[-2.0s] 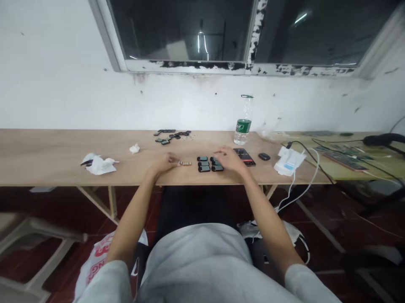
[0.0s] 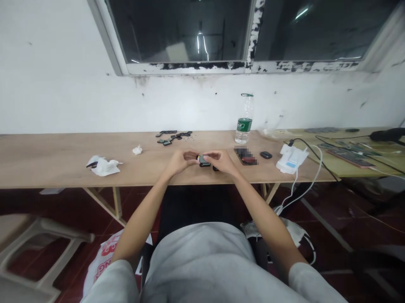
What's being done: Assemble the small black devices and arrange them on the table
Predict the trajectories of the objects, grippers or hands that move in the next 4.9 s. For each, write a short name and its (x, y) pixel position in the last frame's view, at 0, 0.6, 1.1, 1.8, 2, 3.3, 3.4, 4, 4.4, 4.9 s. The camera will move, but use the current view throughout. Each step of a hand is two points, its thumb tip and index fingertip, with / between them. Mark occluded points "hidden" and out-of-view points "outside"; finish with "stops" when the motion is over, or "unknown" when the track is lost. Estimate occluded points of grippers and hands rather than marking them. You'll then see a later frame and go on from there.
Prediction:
small black device with gray screen: (203, 159) (205, 166) (205, 170) stops
small black device with gray screen: (216, 168) (217, 168) (218, 167) (218, 170) (218, 170) (208, 158) (208, 159) (207, 161) (212, 163) (215, 168)
tiny gold battery: hidden hidden hidden (182, 163) (182, 163) (203, 158) (203, 159) (202, 161) hidden hidden
left hand: (201, 163)/(200, 155) (202, 172)/(204, 163) (204, 174)/(204, 167) (186, 166)/(185, 163) (185, 166)/(184, 164) (205, 160)/(206, 157) (205, 160)/(206, 157) (204, 166)/(203, 158) (205, 165)/(204, 159) (187, 166)/(187, 159)
right hand: (202, 158)/(201, 156) (210, 160)/(209, 159) (220, 167)/(225, 167) (222, 169)/(220, 167) (221, 170)/(219, 167) (209, 157)/(210, 156) (209, 158)/(209, 156) (208, 162)/(208, 160) (214, 163)/(212, 162) (218, 168)/(220, 167)

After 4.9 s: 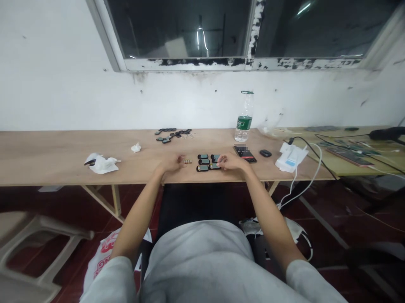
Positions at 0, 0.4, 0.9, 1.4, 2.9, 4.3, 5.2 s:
small black device with gray screen: (215, 161) (216, 160) (217, 158) (206, 157) (217, 159) hidden hidden
tiny gold battery: (184, 161) (183, 161) (183, 161) (201, 156) hidden hidden hidden
tiny gold battery: (186, 161) (186, 161) (186, 161) (186, 161) (186, 161) (183, 161) (199, 156)
left hand: (186, 165)/(186, 157) (185, 164)/(185, 162) (186, 162)/(183, 162) (202, 158)/(205, 156) (216, 174)/(218, 173) (185, 163)/(184, 161) (201, 160)/(202, 157)
right hand: (217, 166)/(219, 166) (219, 160)/(222, 162) (219, 159)/(222, 157) (209, 156)/(209, 155) (220, 158)/(218, 158) (208, 163)/(205, 160) (206, 156)/(204, 153)

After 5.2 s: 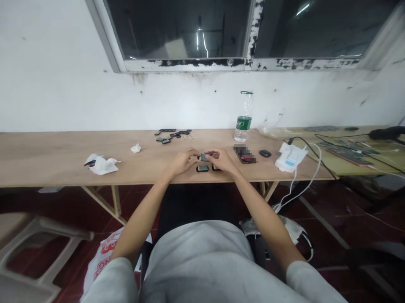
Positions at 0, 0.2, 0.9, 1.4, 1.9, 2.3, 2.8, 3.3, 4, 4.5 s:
small black device with gray screen: hidden hidden hidden hidden hidden hidden (218, 156) (222, 155) (209, 152) (207, 154)
tiny gold battery: hidden hidden hidden hidden hidden hidden (187, 161) (187, 161) (203, 153) (202, 153)
left hand: (200, 160)/(201, 157) (200, 159)/(201, 158) (203, 160)/(203, 153) (201, 163)/(203, 161) (200, 162)/(204, 164) (191, 156)/(195, 156) (189, 164)/(189, 162) (188, 163)/(188, 162) (203, 157)/(205, 152) (203, 155)/(204, 152)
right hand: (206, 156)/(204, 154) (206, 155)/(204, 153) (205, 156)/(203, 153) (209, 152)/(208, 149) (204, 153)/(203, 151) (205, 153)/(203, 151) (224, 156)/(219, 157) (224, 158)/(223, 153) (211, 151)/(211, 149) (208, 152)/(208, 149)

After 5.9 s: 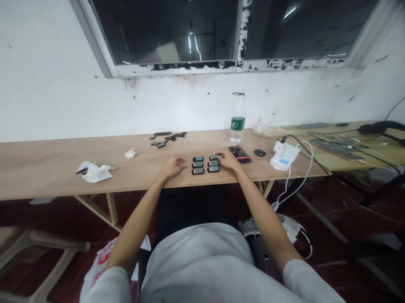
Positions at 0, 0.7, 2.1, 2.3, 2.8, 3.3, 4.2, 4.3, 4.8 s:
tiny gold battery: (186, 164) (186, 164) (194, 157) (194, 156) (194, 157) hidden hidden hidden hidden
left hand: (188, 165)/(187, 162) (187, 166)/(188, 164) (194, 159)/(196, 155) (195, 158)/(196, 155) (197, 159)/(194, 155) (194, 162)/(192, 156) (199, 160)/(197, 158) (200, 160)/(197, 159) (183, 162)/(181, 165)
right hand: (219, 156)/(214, 153) (218, 156)/(209, 155) (203, 155)/(204, 154) (200, 155)/(201, 155) (198, 156)/(199, 156) (196, 158)/(197, 157) (215, 145)/(215, 148) (215, 146)/(214, 149) (221, 158)/(219, 161)

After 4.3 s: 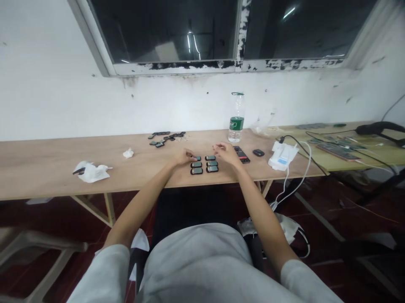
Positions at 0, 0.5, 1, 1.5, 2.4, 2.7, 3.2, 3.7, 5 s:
small black device with gray screen: (211, 163) (211, 163) (211, 163) (211, 163) (212, 162) (205, 158) (201, 158) (201, 160) (210, 163)
tiny gold battery: hidden hidden hidden hidden hidden hidden (195, 159) (193, 161) (184, 164)
left hand: (198, 160)/(196, 159) (182, 163)/(180, 165) (185, 165)/(185, 167) (185, 165)/(185, 167) (185, 162)/(183, 165) (191, 159)/(192, 158) (195, 164)/(198, 163) (193, 165)/(197, 163) (183, 166)/(187, 161)
right hand: (213, 147)/(213, 149) (220, 158)/(218, 161) (219, 161)/(218, 164) (215, 160)/(215, 163) (211, 162)/(215, 161) (205, 157)/(207, 156) (199, 158)/(200, 156) (198, 159)/(200, 157) (211, 159)/(214, 158)

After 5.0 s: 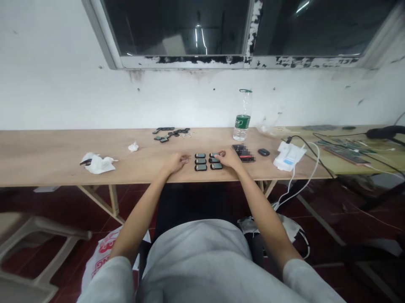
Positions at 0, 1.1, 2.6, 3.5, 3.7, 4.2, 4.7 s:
small black device with gray screen: (216, 166) (215, 165) (208, 160) (215, 162) (215, 164) hidden hidden
tiny gold battery: hidden hidden (202, 160) (187, 160) (184, 160) hidden hidden
left hand: (187, 161)/(191, 156) (188, 159)/(189, 159) (203, 164)/(205, 162) unknown
right hand: (215, 156)/(218, 155) (217, 166)/(221, 163) (207, 159)/(207, 157) (216, 161)/(217, 160) (217, 164)/(219, 163) (207, 164)/(205, 165) (204, 170)/(205, 169)

